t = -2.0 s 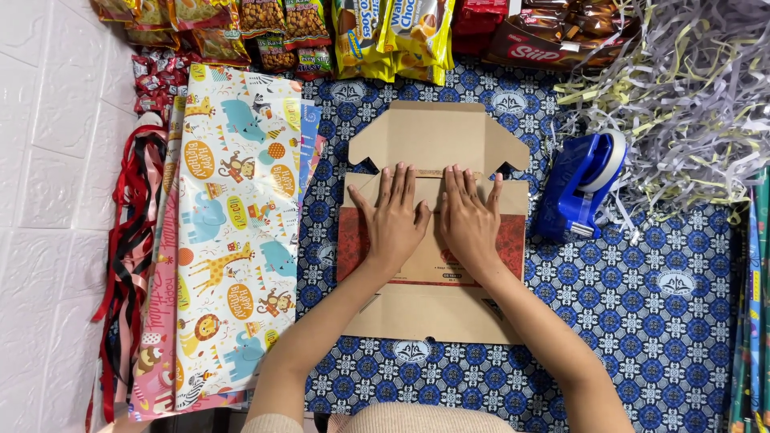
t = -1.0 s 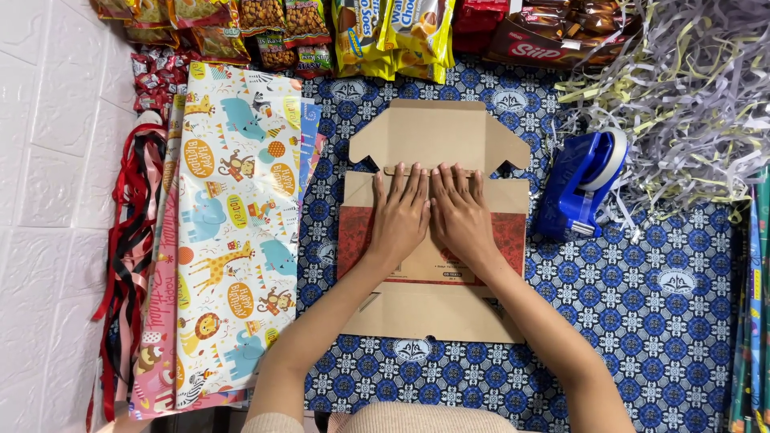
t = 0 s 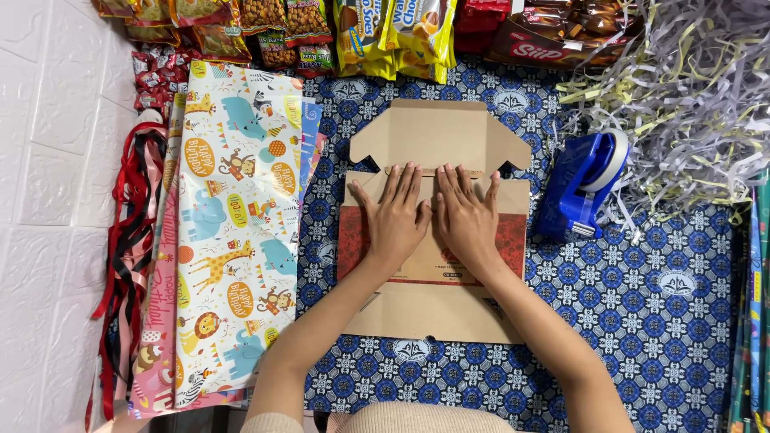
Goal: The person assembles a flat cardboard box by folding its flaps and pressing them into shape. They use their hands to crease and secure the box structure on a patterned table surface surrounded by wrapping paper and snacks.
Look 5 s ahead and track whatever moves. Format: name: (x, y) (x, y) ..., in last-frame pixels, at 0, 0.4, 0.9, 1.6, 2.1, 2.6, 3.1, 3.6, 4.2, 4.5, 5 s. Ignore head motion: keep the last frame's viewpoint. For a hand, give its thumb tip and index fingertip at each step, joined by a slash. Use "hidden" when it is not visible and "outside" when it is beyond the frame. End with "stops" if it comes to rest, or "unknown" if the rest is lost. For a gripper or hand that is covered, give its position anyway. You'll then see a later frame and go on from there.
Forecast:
left hand: (423, 202)/(422, 168) (423, 203)/(410, 166) (433, 207)/(440, 182) (457, 236)/(441, 226) (454, 278)/(460, 272) (432, 296)/(451, 274) (438, 292)/(454, 274) (439, 310)/(443, 282) (448, 268)/(437, 264) (433, 222)/(436, 191) (429, 219)/(430, 183)
right hand: (440, 195)/(437, 168) (448, 193)/(454, 163) (443, 195)/(442, 167) (448, 193)/(447, 171) (478, 154)/(471, 137) (464, 179)/(451, 173) (452, 244)/(428, 226) (447, 260)/(427, 232) (451, 261)/(429, 239) (436, 272)/(426, 241) (434, 223)/(439, 191)

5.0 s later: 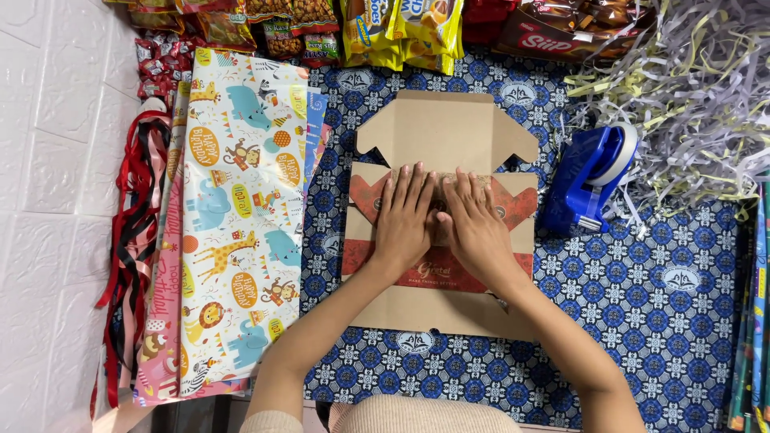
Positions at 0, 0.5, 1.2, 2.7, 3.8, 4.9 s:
left hand: (434, 211)/(436, 174) (430, 215)/(430, 171) (432, 211)/(405, 168) (432, 210)/(432, 172) (434, 208)/(413, 171) (432, 213)/(434, 173)
right hand: (440, 215)/(445, 182) (433, 206)/(436, 174) (460, 196)/(473, 170) (441, 201)/(441, 173) (441, 202)/(452, 172) (441, 205)/(438, 175)

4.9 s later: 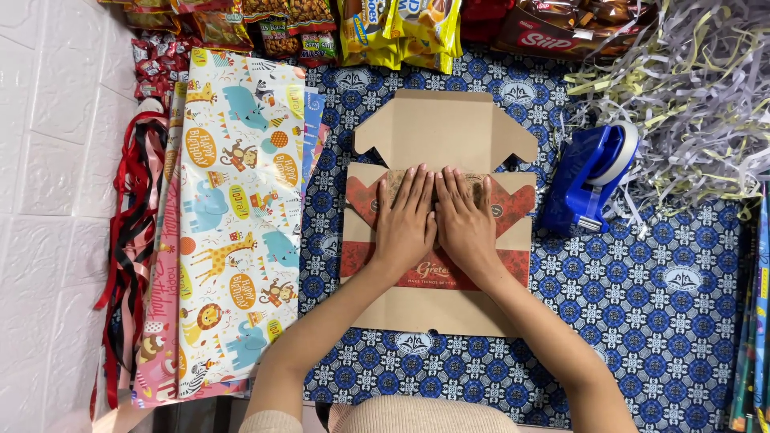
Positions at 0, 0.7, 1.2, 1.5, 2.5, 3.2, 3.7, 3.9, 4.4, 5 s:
left hand: (430, 214)/(432, 174) (431, 216)/(406, 169) (431, 215)/(410, 171) (430, 215)/(428, 175) (430, 209)/(413, 170) (431, 209)/(409, 169) (431, 211)/(423, 173) (430, 210)/(423, 173) (430, 210)/(421, 171) (431, 209)/(411, 168)
right hand: (439, 205)/(436, 175) (445, 201)/(463, 169) (442, 203)/(448, 173) (436, 209)/(434, 178) (450, 204)/(448, 172) (449, 203)/(448, 171) (432, 208)/(432, 177) (433, 207)/(433, 178) (436, 207)/(435, 176) (446, 201)/(456, 169)

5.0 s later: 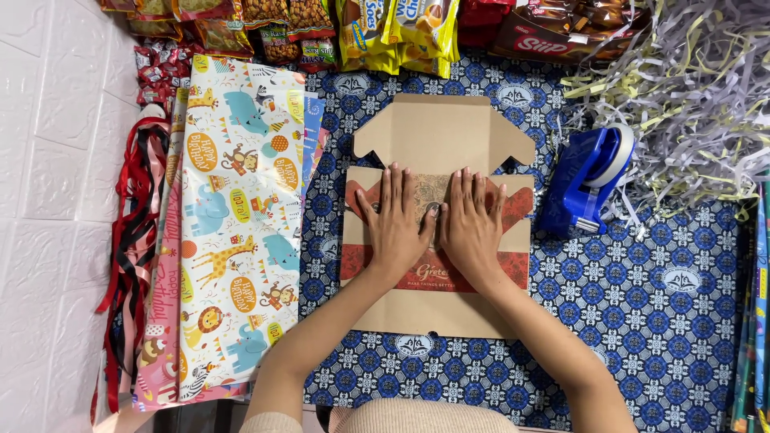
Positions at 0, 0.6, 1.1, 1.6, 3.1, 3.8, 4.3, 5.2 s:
left hand: (430, 211)/(410, 171) (431, 212)/(413, 173) (433, 214)/(430, 180) (433, 213)/(430, 178) (435, 213)/(419, 176) (431, 213)/(428, 175) (431, 214)/(412, 172) (434, 214)/(415, 174)
right hand: (445, 204)/(454, 172) (444, 206)/(445, 175) (441, 210)/(433, 181) (438, 211)/(435, 179) (443, 204)/(445, 174) (438, 209)/(435, 178) (450, 206)/(451, 174) (445, 205)/(445, 174)

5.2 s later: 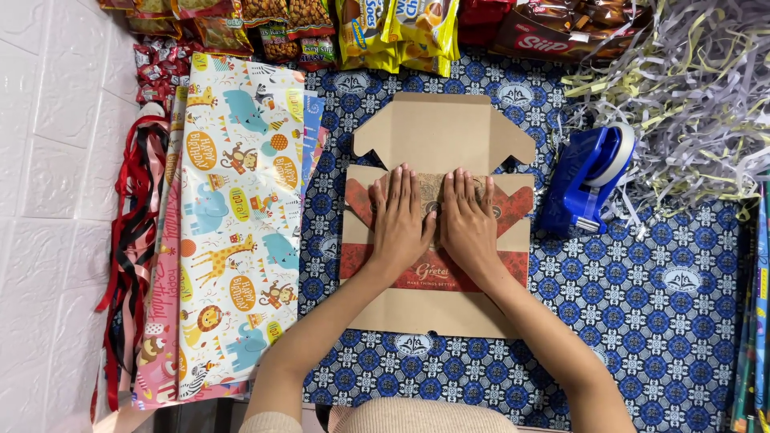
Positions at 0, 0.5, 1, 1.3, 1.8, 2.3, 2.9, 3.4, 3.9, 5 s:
red and brown printed cardboard box blank: (436, 231) (436, 231) (437, 231) (436, 232) (436, 232) (436, 232) (436, 231) (436, 232) (436, 232) (437, 211)
left hand: (433, 213)/(415, 174) (432, 212)/(424, 175) (431, 212)/(428, 176) (431, 214)/(419, 172) (431, 215)/(407, 171) (434, 213)/(412, 171) (434, 213)/(417, 174) (430, 213)/(424, 175) (414, 207)/(428, 182) (458, 286)/(465, 256)
right hand: (445, 205)/(445, 173) (436, 209)/(435, 178) (438, 209)/(431, 179) (441, 208)/(437, 177) (450, 202)/(454, 172) (445, 204)/(448, 174) (440, 206)/(442, 175) (435, 211)/(437, 178) (422, 255)/(424, 193) (473, 165)/(467, 146)

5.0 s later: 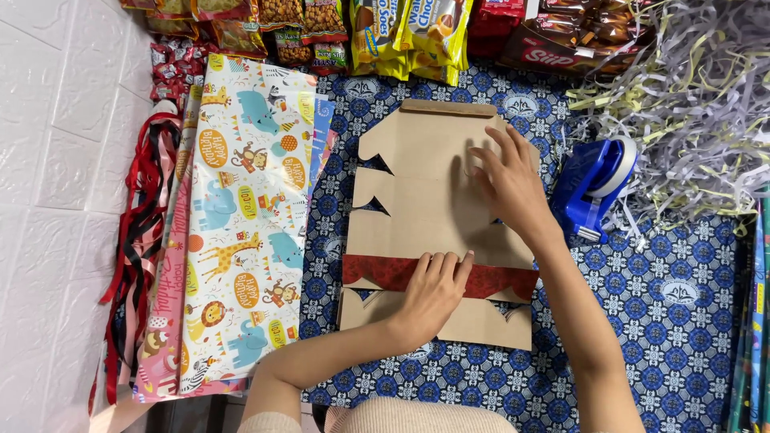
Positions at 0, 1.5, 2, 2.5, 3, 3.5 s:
left hand: (460, 289)/(468, 259) (457, 331)/(468, 291) (460, 338)/(466, 291) (443, 309)/(427, 310) (364, 253)/(346, 231) (363, 261)/(354, 241)
right hand: (478, 170)/(473, 151) (548, 251)/(515, 247) (493, 267)/(485, 231) (450, 265)/(461, 231) (441, 261)/(464, 228) (429, 267)/(454, 232)

